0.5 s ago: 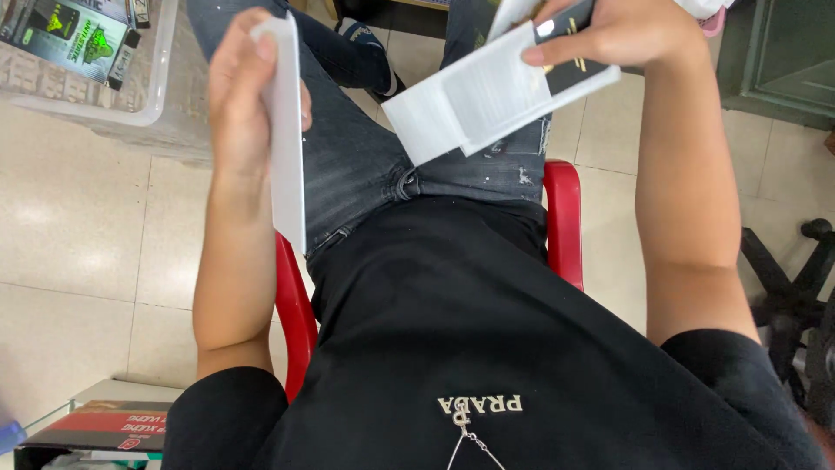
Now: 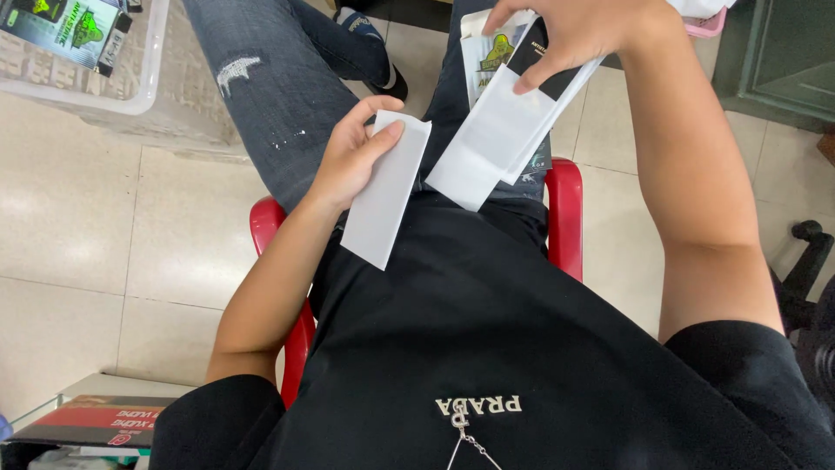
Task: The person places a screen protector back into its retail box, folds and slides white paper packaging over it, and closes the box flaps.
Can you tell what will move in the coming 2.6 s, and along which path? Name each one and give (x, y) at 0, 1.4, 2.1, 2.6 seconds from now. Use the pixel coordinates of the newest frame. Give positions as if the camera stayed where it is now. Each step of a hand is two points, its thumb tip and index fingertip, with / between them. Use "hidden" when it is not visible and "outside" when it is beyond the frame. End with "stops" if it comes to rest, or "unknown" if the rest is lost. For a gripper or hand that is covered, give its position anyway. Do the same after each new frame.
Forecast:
white paper sleeve: (386, 189) (402, 197) (419, 206) (425, 201)
left hand: (396, 122)/(400, 103) (415, 238)/(455, 188) (428, 261)/(459, 184) (429, 263)/(458, 201)
right hand: (522, 89)/(505, 33) (438, 162)/(432, 149) (455, 194)/(462, 174) (456, 200)/(458, 175)

